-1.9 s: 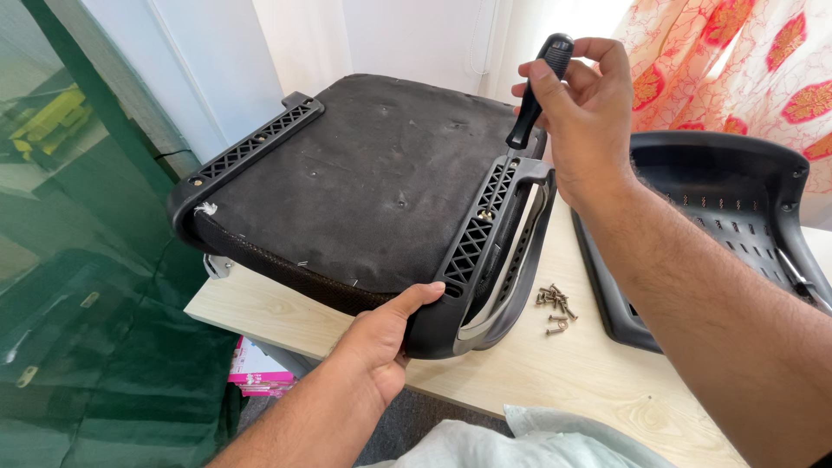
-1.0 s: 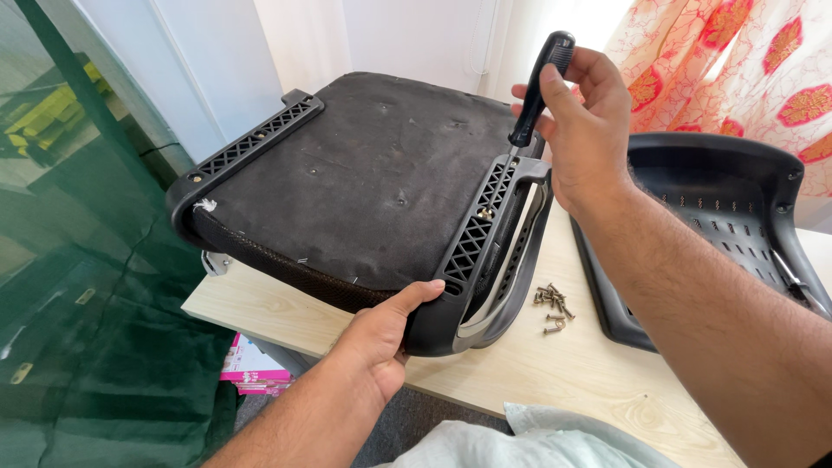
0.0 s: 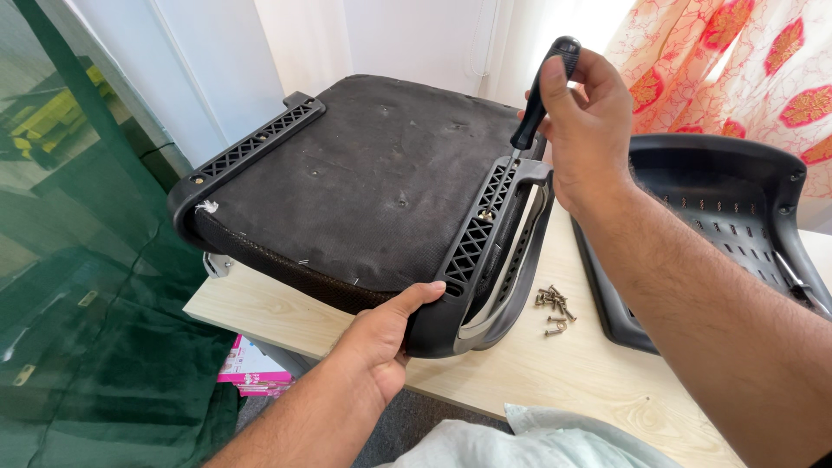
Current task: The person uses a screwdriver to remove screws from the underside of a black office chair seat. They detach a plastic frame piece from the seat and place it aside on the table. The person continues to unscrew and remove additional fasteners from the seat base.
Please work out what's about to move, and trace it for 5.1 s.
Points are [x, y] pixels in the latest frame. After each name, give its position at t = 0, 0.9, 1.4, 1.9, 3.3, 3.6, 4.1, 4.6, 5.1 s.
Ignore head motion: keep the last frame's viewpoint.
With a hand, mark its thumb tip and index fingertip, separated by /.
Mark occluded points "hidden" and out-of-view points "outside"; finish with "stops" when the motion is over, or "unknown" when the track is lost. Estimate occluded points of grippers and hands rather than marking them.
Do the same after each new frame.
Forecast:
black-handled screwdriver: [537, 107] [542, 104] [543, 106] [539, 105] [513, 197] [504, 199] [550, 177] [632, 364] [620, 387]
metal screw: [486, 214] [486, 214] [486, 214] [486, 214] [485, 211] [498, 196] [520, 172] [582, 304] [574, 334]
right hand: [550, 63]/[553, 55] [571, 64]/[585, 38] [563, 72]/[571, 33] [541, 65]/[565, 39] [485, 222]/[480, 208] [484, 219]/[485, 209] [520, 174]/[517, 176] [589, 296]/[590, 303] [578, 322]/[584, 329]

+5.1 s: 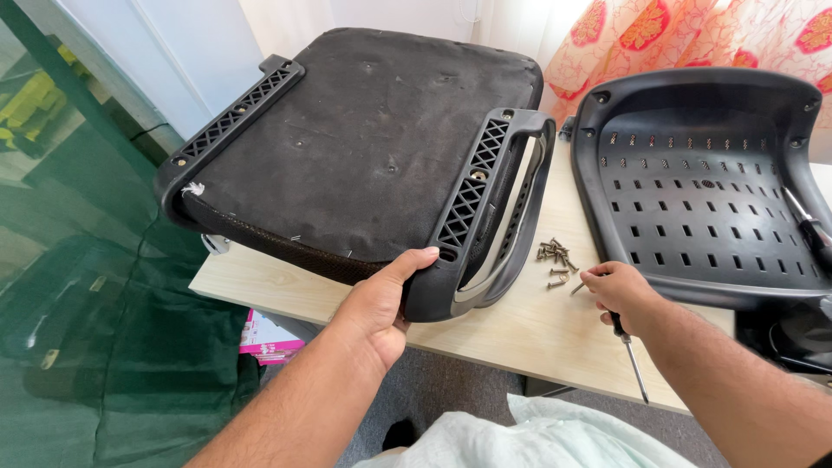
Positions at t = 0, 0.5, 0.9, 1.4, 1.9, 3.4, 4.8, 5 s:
black-handled screwdriver: [624, 335] [593, 291] [541, 258] [527, 248] [526, 252] [530, 241] [557, 209] [582, 138]
black office chair seat: [358, 153] [357, 154] [356, 155] [364, 161] [365, 153] [353, 164] stops
black plastic lattice armrest: [472, 200] [472, 200] [469, 202] [472, 197] [468, 200] [477, 201] [479, 181] [479, 181]
metal screw: [577, 287] [565, 312] stops
left hand: [430, 251]/[432, 264] [430, 252]/[435, 262] [430, 252]/[434, 264] [422, 234]/[426, 255] [373, 213]/[350, 256] [520, 100]/[530, 85] [572, 111]/[542, 104] [572, 107]/[543, 106]
right hand: [581, 275]/[587, 281] [538, 217]/[538, 233] [479, 172]/[501, 198] [482, 169]/[505, 180] [478, 173]/[503, 185] [491, 185]/[503, 192] [569, 134]/[547, 150] [605, 75]/[594, 93]

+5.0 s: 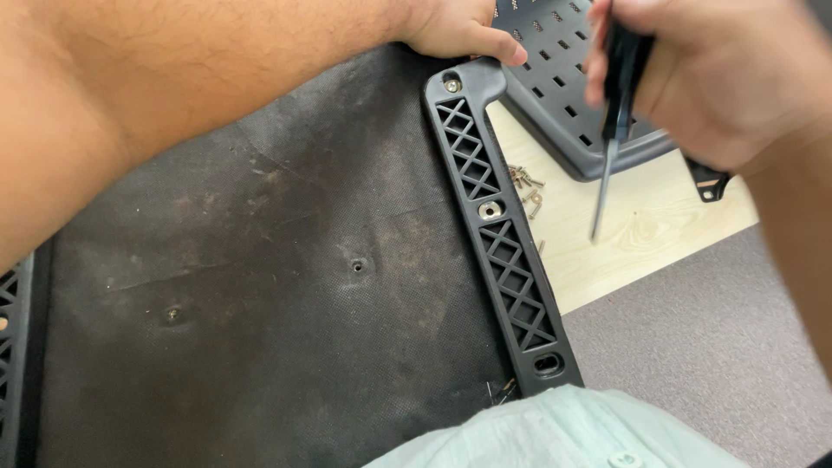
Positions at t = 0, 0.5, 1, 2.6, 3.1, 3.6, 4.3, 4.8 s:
black-handled screwdriver: [618, 117] [518, 36] [482, 41] [482, 6] outside outside outside outside
black office chair seat: [273, 260] [265, 260] [272, 260] hidden hidden [293, 261] [295, 251] [298, 256]
left hand: [521, 53]/[470, 60] [517, 53]/[482, 61] [520, 57]/[488, 53] unknown
right hand: [632, 16]/[604, 44] [578, 7]/[575, 16] [552, 5]/[556, 7] outside outside outside outside outside

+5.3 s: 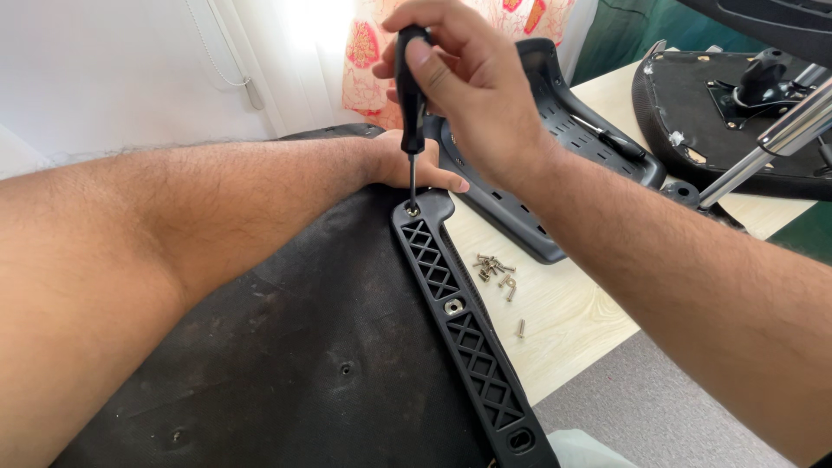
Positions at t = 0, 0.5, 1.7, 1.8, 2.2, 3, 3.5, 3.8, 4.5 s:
left hand: [463, 191]/[421, 178] [463, 193]/[418, 180] [467, 190]/[428, 178] [465, 188]/[421, 179] [471, 185]/[462, 162] [468, 190]/[450, 160] [467, 187]/[425, 177] [467, 186]/[427, 170] [465, 188]/[417, 181]
right hand: [410, 54]/[395, 26] [427, 37]/[419, 19] [447, 21]/[409, 40] [449, 14]/[409, 35] [413, 20]/[385, 61] [418, 27]/[387, 57] [424, 3]/[410, 57] [414, 9]/[401, 56] [408, 8]/[408, 47]

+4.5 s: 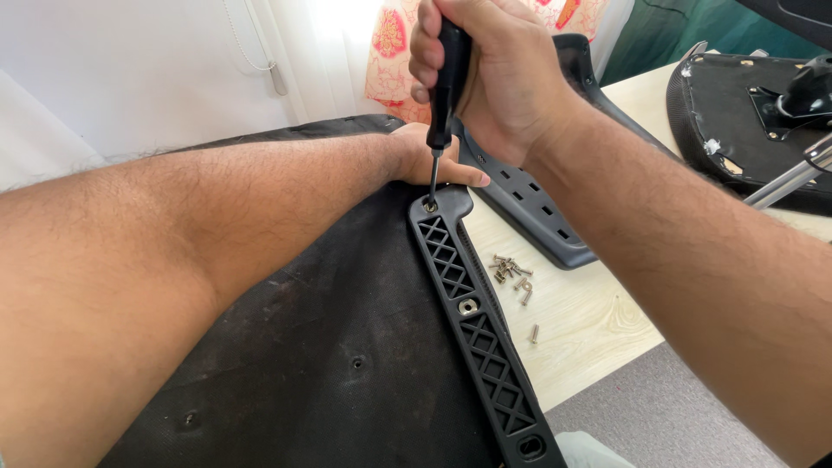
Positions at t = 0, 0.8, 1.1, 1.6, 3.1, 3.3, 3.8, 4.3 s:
black-handled screwdriver: [443, 110] [455, 105] [444, 107] [442, 109] [440, 90] [432, 86] stops
left hand: [486, 185]/[436, 176] [487, 183]/[442, 177] [488, 183]/[442, 172] [485, 178]/[477, 160] [475, 164]/[439, 172] [446, 139]/[438, 134] [406, 250]/[394, 254] [404, 416]/[405, 400]
right hand: outside/[440, 36] [437, 19]/[461, 3] [422, 50]/[446, 27] [423, 66]/[435, 41] [427, 93]/[425, 75] [421, 85]/[421, 71] [424, 87]/[415, 67] [419, 85]/[409, 68]

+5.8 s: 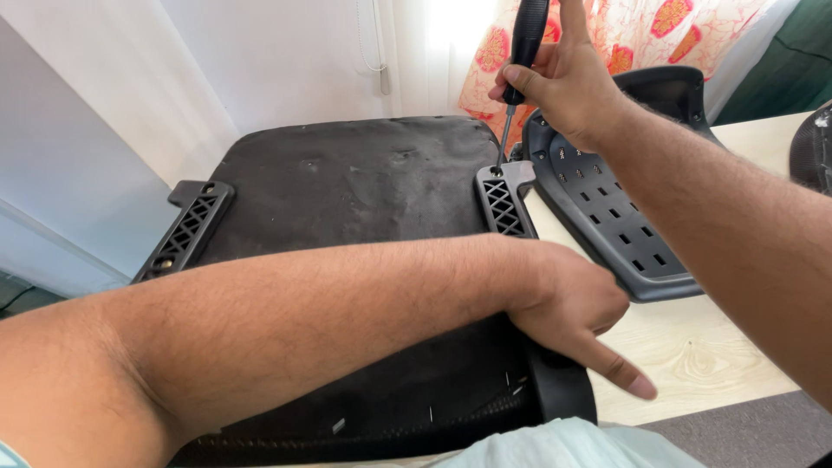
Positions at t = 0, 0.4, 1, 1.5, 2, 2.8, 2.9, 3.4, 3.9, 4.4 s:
black-handled screwdriver: [517, 78] [519, 91] [514, 90] [498, 95] [521, 94] [526, 94] [525, 93] [509, 93] [501, 93] [513, 94]
black office chair seat: [358, 266] [352, 275] [357, 261] [356, 259] [356, 259] [348, 254] stops
left hand: [644, 399]/[540, 337] [665, 406]/[546, 340] [674, 407]/[572, 356] [676, 391]/[570, 356] [670, 384]/[554, 351] stops
right hand: [511, 72]/outside [517, 59]/[534, 8] [506, 47]/[514, 6] [491, 46]/[484, 7] [517, 37]/outside [532, 37]/[544, 12] [525, 34]/[540, 10] [506, 35]/[506, 6] [498, 45]/[492, 2] [500, 41]/[510, 11]

